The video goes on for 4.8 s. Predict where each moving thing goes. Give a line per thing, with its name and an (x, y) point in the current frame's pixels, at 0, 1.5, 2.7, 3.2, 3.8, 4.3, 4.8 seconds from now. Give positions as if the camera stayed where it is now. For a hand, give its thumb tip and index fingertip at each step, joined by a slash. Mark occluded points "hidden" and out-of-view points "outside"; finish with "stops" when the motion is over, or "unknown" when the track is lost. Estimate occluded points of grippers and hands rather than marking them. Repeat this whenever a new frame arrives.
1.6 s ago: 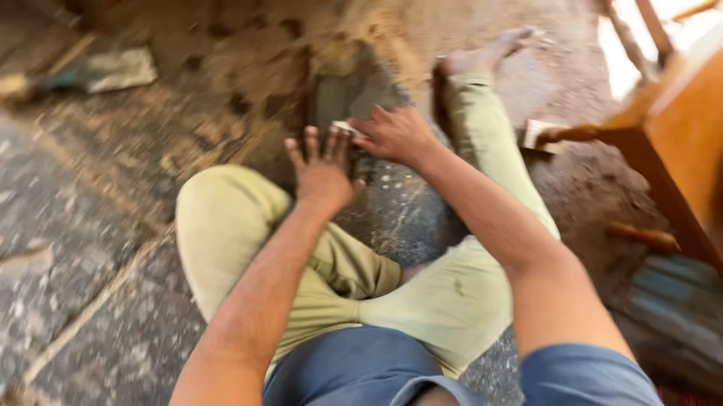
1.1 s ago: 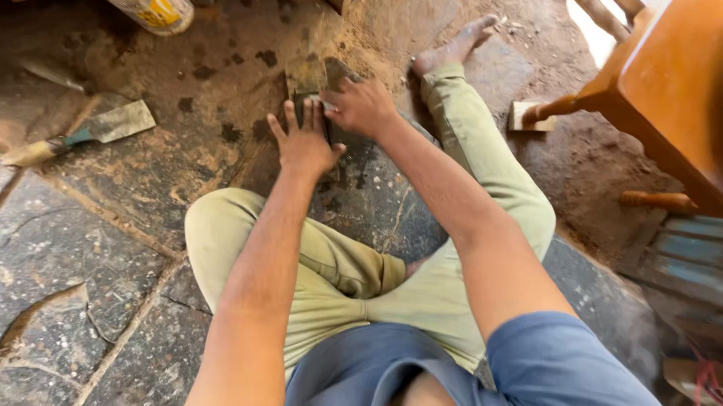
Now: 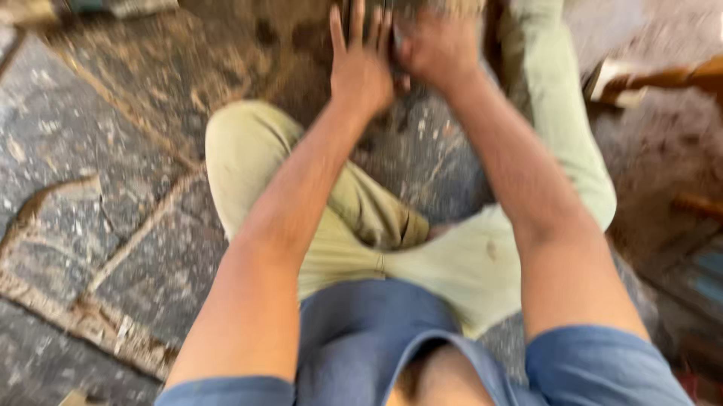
orange and steel plane blade: (402, 38) (394, 40) hidden hidden (399, 32) (400, 23) (381, 26)
left hand: (405, 100)/(386, 40) (399, 108)/(376, 46) (378, 90)/(369, 39) (377, 52)/outside (395, 78)/(374, 23) (398, 65)/(372, 18) (380, 59)/(368, 14)
right hand: (403, 60)/(402, 41) (391, 53)/(399, 26) unknown

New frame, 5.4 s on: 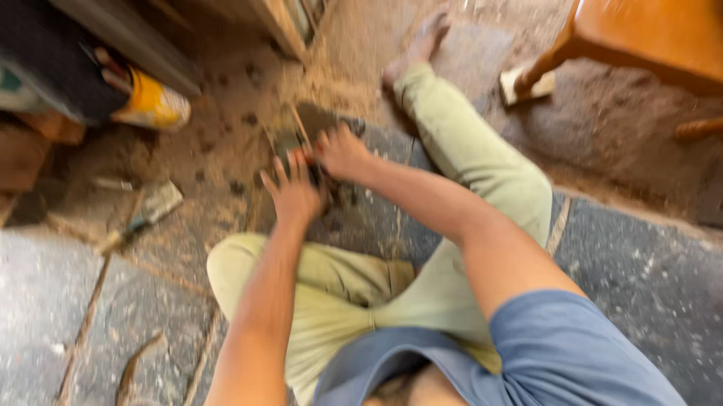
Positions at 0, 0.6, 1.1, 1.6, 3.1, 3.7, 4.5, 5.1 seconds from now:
orange and steel plane blade: (315, 155) (316, 160) (320, 159) (302, 134) (330, 146) (334, 144) (319, 154) (314, 146)
left hand: (327, 178)/(299, 154) (331, 181)/(302, 156) (339, 182)/(307, 159) (317, 167)/(292, 142) (340, 172)/(313, 143) (340, 175)/(317, 146) (340, 174)/(307, 143) (339, 177)/(302, 145)
right hand: (326, 167)/(310, 149) (328, 163)/(308, 149) (336, 161)/(309, 147) (322, 147)/(304, 137) (344, 143)/(310, 134) (358, 146)/(331, 136) (341, 160)/(317, 149) (336, 153)/(310, 143)

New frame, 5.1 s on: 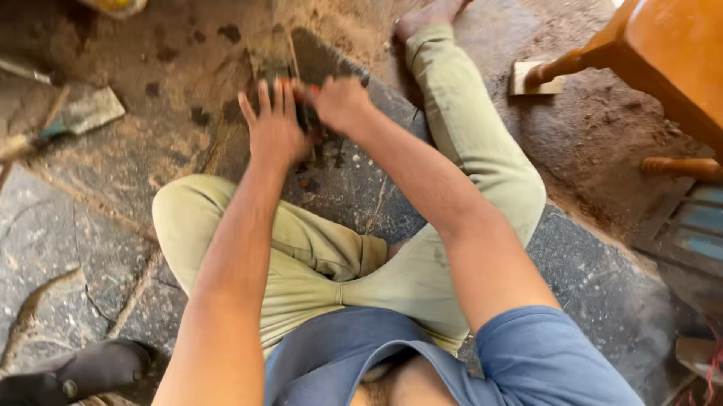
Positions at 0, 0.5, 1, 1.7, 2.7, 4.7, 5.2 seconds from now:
orange and steel plane blade: (303, 89) (308, 89) (324, 128) (315, 106) (347, 72) (341, 167) (334, 101)
left hand: (324, 133)/(289, 85) (329, 136)/(290, 86) (329, 155)/(301, 109) (330, 139)/(289, 87) (274, 99)/(238, 73) unknown
right hand: (326, 104)/(299, 85) (343, 107)/(314, 83) (347, 126)/(325, 104) (336, 108)/(304, 85) (347, 66)/(335, 67) (344, 181)/(336, 149) (336, 111)/(330, 87)

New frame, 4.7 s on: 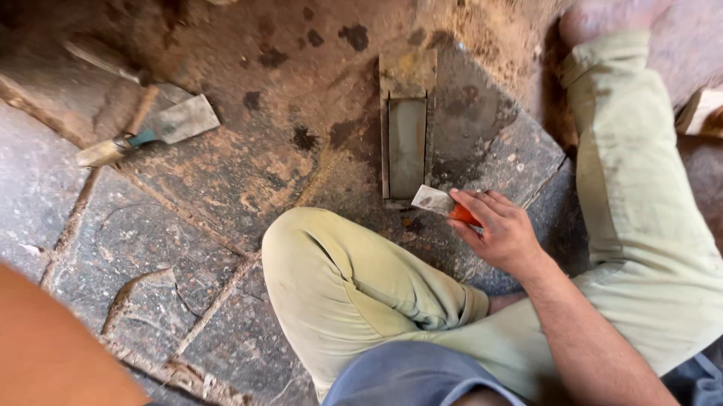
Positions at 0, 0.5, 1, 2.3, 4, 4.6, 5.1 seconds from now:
orange and steel plane blade: (454, 209) (452, 117) (448, 103) (489, 176) hidden (465, 112) (447, 84)
right hand: (452, 222)/(453, 188) (452, 128)/(451, 100) (455, 107)/(452, 90) (475, 179)/(488, 150) (596, 99)/(589, 68) (472, 101)/(461, 89) (461, 94)/(447, 77)

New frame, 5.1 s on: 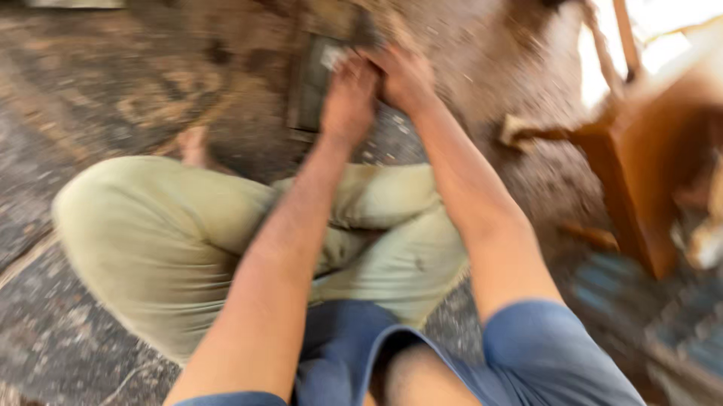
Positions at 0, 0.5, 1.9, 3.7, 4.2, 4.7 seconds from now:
orange and steel plane blade: (356, 63) (352, 73) (387, 50) (359, 61) (364, 83) (382, 58)
left hand: (366, 101)/(370, 75) (369, 94)/(370, 69) (379, 85)/(378, 48) (368, 95)/(366, 54) (369, 101)/(367, 54) (369, 94)/(369, 59)
right hand: (366, 73)/(357, 54) (363, 75)/(357, 56) (383, 52)/(382, 53) (371, 57)/(369, 56) (369, 71)/(366, 66) (376, 50)/(379, 51)

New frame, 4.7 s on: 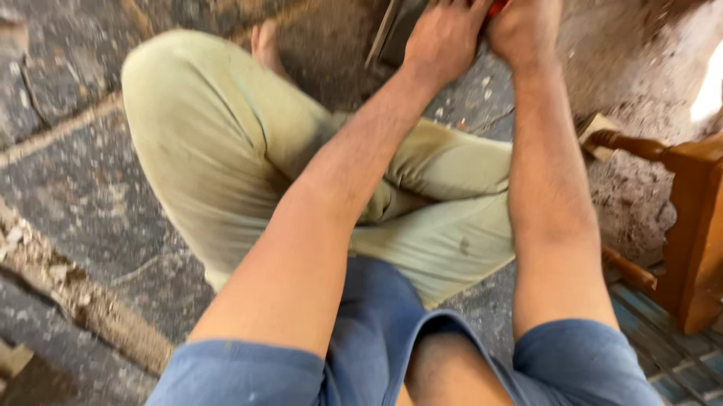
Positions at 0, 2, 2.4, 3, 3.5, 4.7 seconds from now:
orange and steel plane blade: (494, 7) (492, 11) (480, 6) outside (434, 36) (421, 21)
left hand: (461, 47)/(478, 4) (460, 42)/(476, 9) (478, 33)/(494, 0) (448, 46)/(460, 10) (434, 74)/(429, 3) (418, 76)/(413, 12)
right hand: outside (491, 13)/(484, 8) unknown

